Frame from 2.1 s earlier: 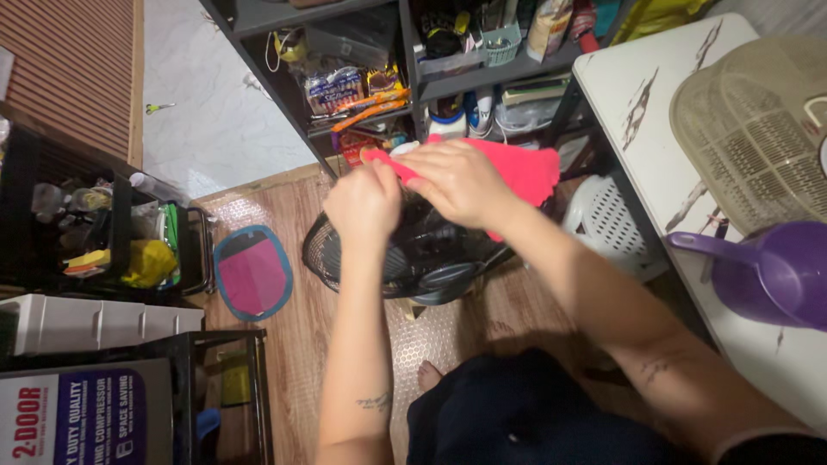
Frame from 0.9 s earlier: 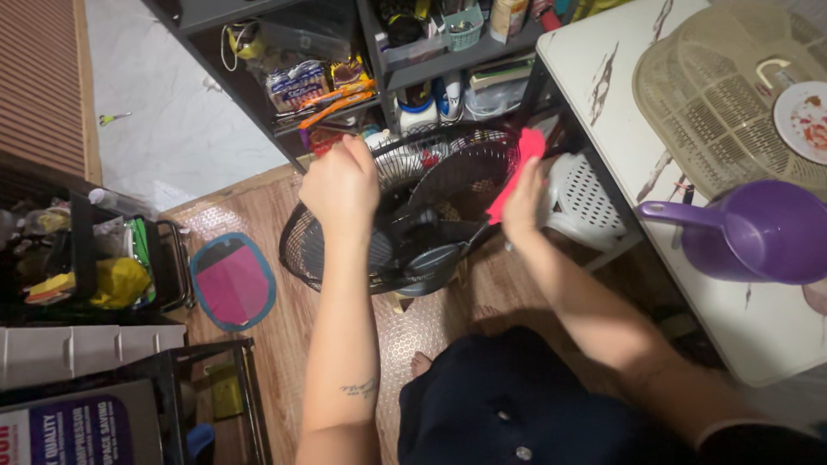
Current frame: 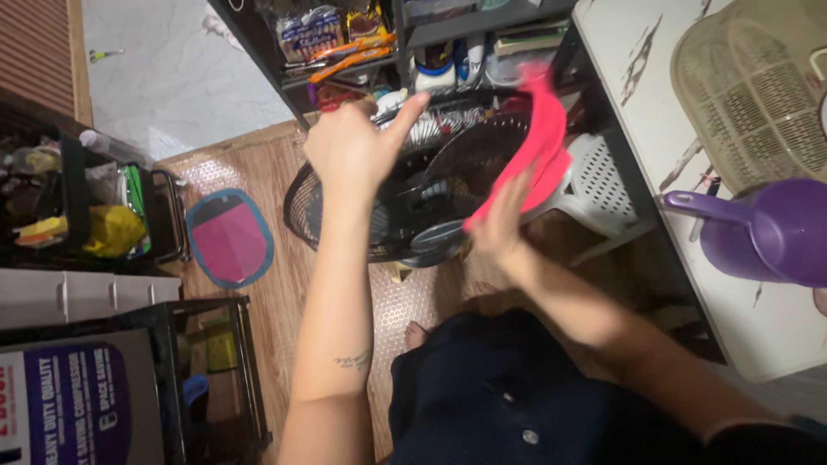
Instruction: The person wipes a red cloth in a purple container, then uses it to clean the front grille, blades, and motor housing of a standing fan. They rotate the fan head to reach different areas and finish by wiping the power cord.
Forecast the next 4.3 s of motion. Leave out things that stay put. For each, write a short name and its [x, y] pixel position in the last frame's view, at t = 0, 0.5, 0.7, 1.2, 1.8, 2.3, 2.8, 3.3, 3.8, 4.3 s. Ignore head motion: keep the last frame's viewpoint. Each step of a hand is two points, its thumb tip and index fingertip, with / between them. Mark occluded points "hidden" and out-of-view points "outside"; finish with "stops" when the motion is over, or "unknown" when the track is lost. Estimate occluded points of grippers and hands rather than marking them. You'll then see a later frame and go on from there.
red cloth: [536, 149] [500, 198] [547, 113] [485, 220] [502, 164] [499, 69] [509, 234] [427, 168] [380, 258] [430, 164]
standing fan with black grille: [416, 181] [414, 181] [414, 184] [414, 195] [410, 196] [411, 200] [417, 197] [404, 232] [421, 197] [400, 191]
left hand: [423, 100]/[372, 119] [379, 96]/[361, 130] [374, 106]/[364, 134] [377, 106]/[370, 129] [372, 104]/[363, 140] [370, 108]/[366, 139] [363, 104]/[360, 138] [265, 221]/[237, 155] [440, 213]/[421, 185] [459, 147]/[400, 127]
right hand: [471, 216]/[510, 179] [475, 220]/[467, 193] [502, 139]/[509, 97] [447, 230]/[441, 204] [432, 244]/[442, 208] [449, 107]/[437, 79] [452, 256]/[444, 238] [410, 232]/[404, 113] [401, 118]/[377, 113] [406, 81]/[387, 84]

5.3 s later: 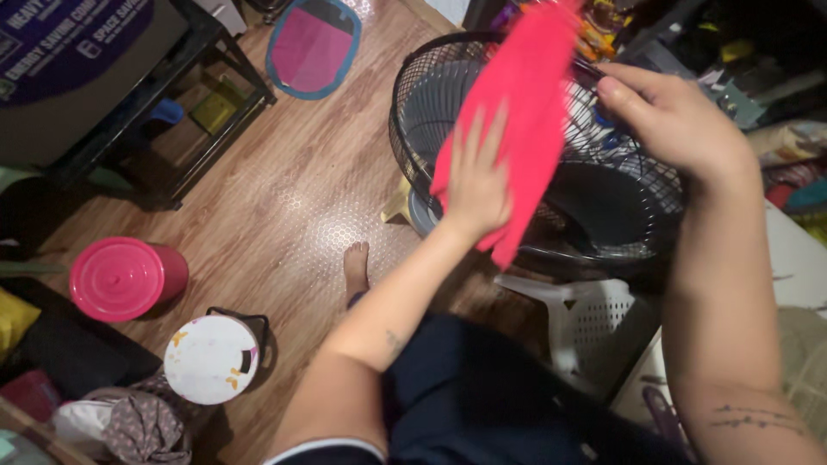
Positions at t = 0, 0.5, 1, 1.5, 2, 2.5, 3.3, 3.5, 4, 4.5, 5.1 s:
red cloth: [517, 123] [490, 95] [451, 230] [461, 136] [441, 102] [433, 114] [459, 95] [447, 137] [431, 88] [448, 156] [438, 171]
standing fan with black grille: [540, 161] [538, 167] [503, 167] [510, 166] [506, 162] [505, 167] [512, 170] [509, 169] [509, 168] [515, 169] [502, 165]
left hand: [511, 174]/[515, 152] [507, 113]/[493, 74] [457, 222]/[463, 220] [486, 161]/[485, 129] [464, 120]/[458, 93] [455, 120]/[450, 94] [483, 111]/[467, 62] [480, 144]/[472, 101] [476, 87]/[471, 56] [500, 193]/[490, 139] [469, 186]/[457, 148]
right hand: [604, 90]/[600, 70] [602, 100]/[596, 79] [495, 105]/[538, 59] [507, 67]/[529, 74] [507, 65]/[529, 73] [506, 84]/[537, 73] [503, 84]/[530, 73] [507, 84]/[528, 78] [509, 92]/[526, 78] [516, 83]/[530, 70] [500, 166]/[545, 59]

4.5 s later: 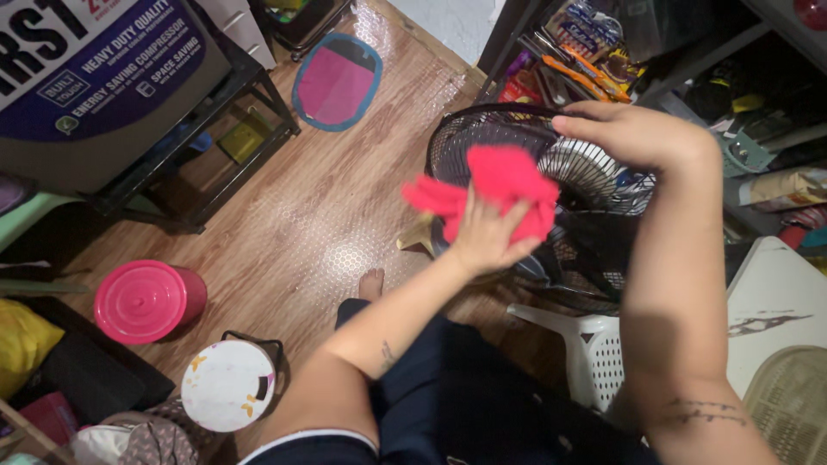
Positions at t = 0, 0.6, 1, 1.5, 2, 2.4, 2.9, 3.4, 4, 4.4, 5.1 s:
red cloth: [491, 194] [477, 206] [476, 155] [476, 145] [456, 168] [466, 242] [436, 213] [421, 108] [574, 164] [518, 205] [528, 221]
standing fan with black grille: [556, 207] [550, 206] [555, 207] [560, 204] [552, 204] [549, 192] [555, 182] [567, 188] [554, 215] [575, 222] [599, 208]
left hand: [542, 230]/[534, 179] [507, 221]/[496, 184] [494, 170]/[482, 139] [474, 125]/[467, 98] [453, 148]/[443, 135] [457, 215]/[442, 208] [432, 192]/[434, 185] [422, 89]/[432, 73] [604, 179]/[593, 192] [539, 193]/[555, 198] [530, 224]/[534, 203]
right hand: [561, 128]/[569, 114] [549, 207]/[598, 112] [549, 187]/[613, 116] [560, 182]/[621, 121] [555, 184]/[609, 121] [547, 180]/[598, 114] [546, 174]/[597, 109] [603, 184]/[644, 133] [572, 277]/[593, 293] [658, 237]/[664, 206] [660, 205]/[699, 161]

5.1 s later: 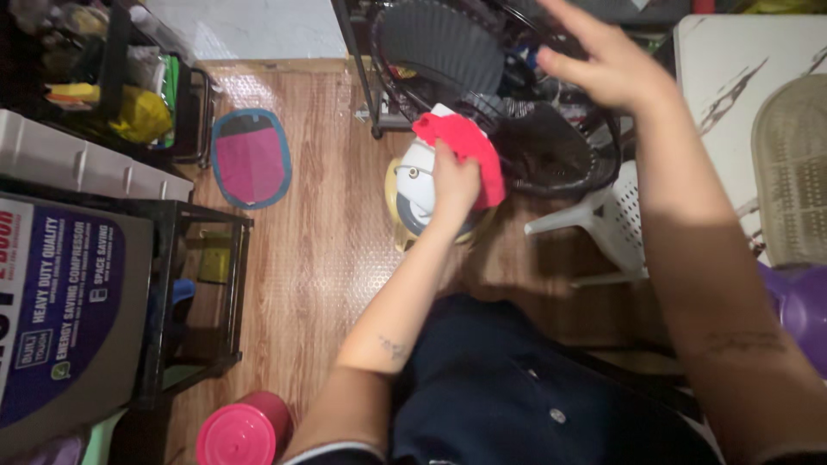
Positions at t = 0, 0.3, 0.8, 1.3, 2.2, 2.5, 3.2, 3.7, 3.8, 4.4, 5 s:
red cloth: [465, 152] [448, 137] [541, 24] [492, 43] [479, 64] [476, 77] [430, 61] [456, 128] [459, 129] [460, 135] [467, 118]
standing fan with black grille: [498, 110] [514, 104] [516, 102] [501, 81] [491, 58] [491, 58] [491, 58] [487, 77] [482, 78] [491, 86] [506, 71]
left hand: [469, 154]/[459, 135] [441, 129]/[430, 93] [557, 65]/[572, 5] [497, 124]/[491, 73] [457, 39]/[447, 21] [417, 51]/[407, 24] [482, 79]/[484, 41] [464, 137]/[466, 115] [468, 126]/[464, 107] [471, 131]/[476, 107] [473, 120]/[484, 99]
right hand: [546, 64]/[549, 3] [588, 52]/[582, 5] [580, 34]/[587, 32] outside [505, 74]/[535, 31] [523, 28]/[509, 7] outside outside/[548, 1] [537, 4]/[546, 5] [518, 46]/[542, 8] [544, 47]/outside

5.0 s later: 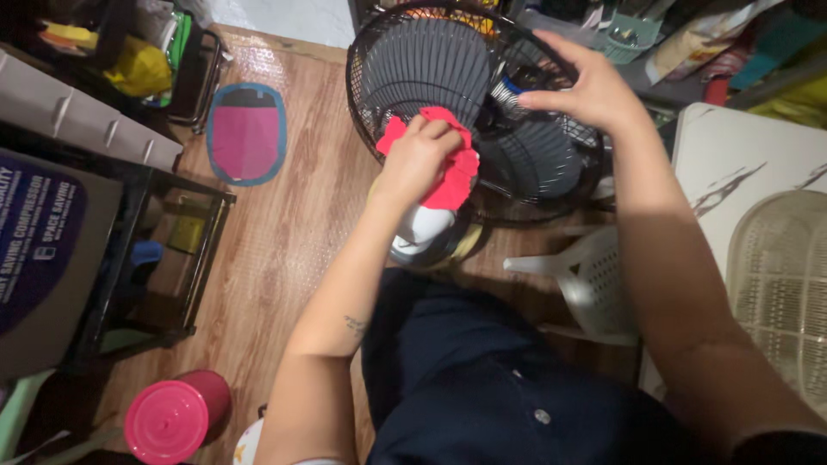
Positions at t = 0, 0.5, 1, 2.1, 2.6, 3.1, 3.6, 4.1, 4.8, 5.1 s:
red cloth: [437, 158] [454, 145] [447, 123] [450, 79] [412, 89] [406, 116] [416, 133] [375, 73] [386, 101] [405, 127]
standing fan with black grille: [472, 127] [474, 128] [461, 144] [465, 142] [467, 141] [467, 135] [473, 132] [465, 124] [472, 122] [476, 123]
left hand: [443, 160]/[457, 142] [445, 115]/[450, 97] [500, 137]/[447, 107] [503, 85]/[463, 60] [412, 24]/[410, 10] [459, 107]/[410, 70] [472, 132]/[429, 108] [397, 40]/[385, 11] [405, 77]/[376, 69] [447, 104]/[408, 119]
right hand: [525, 105]/[533, 36] [528, 129]/[542, 31] [529, 149]/[533, 58] [524, 133]/[532, 43] [526, 132]/[530, 44] [529, 126]/[534, 38] [535, 116]/[543, 32] [533, 124]/[534, 35] [526, 116]/[534, 35] [525, 111]/[535, 31]

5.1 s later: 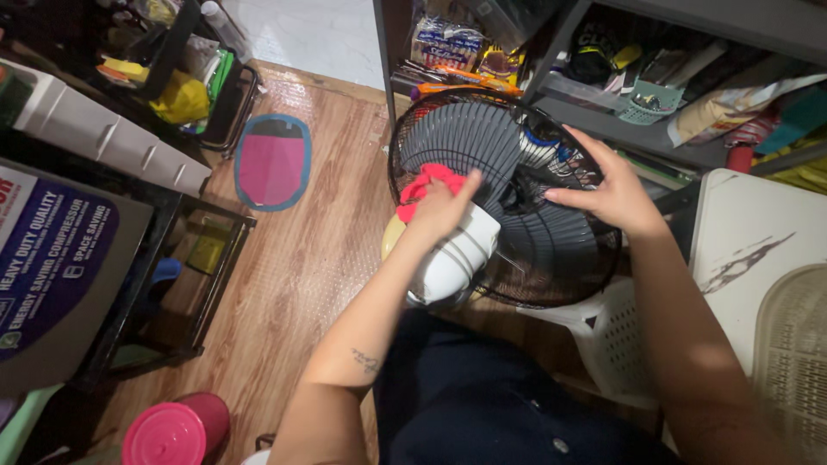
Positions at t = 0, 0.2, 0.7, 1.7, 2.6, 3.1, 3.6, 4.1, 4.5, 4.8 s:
red cloth: [429, 190] [446, 184] [392, 170] [521, 148] [507, 152] [476, 223] [551, 164] [525, 209] [543, 184] [535, 211]
standing fan with black grille: [500, 204] [500, 206] [499, 200] [501, 203] [493, 189] [484, 200] stops
left hand: [472, 175]/[433, 181] [475, 193]/[440, 207] [392, 124]/[386, 112] [608, 163]/[570, 105] [496, 100]/[492, 91] [493, 105]/[482, 106] [493, 109]/[482, 111] stops
right hand: [549, 197]/[562, 126] [550, 198]/[562, 126] [557, 201]/[560, 131] [560, 208]/[584, 186] [505, 130]/[551, 96] [484, 257]/[500, 226] [567, 137]/[603, 114] [485, 234]/[521, 190] [551, 172]/[575, 140] [504, 219]/[535, 177]

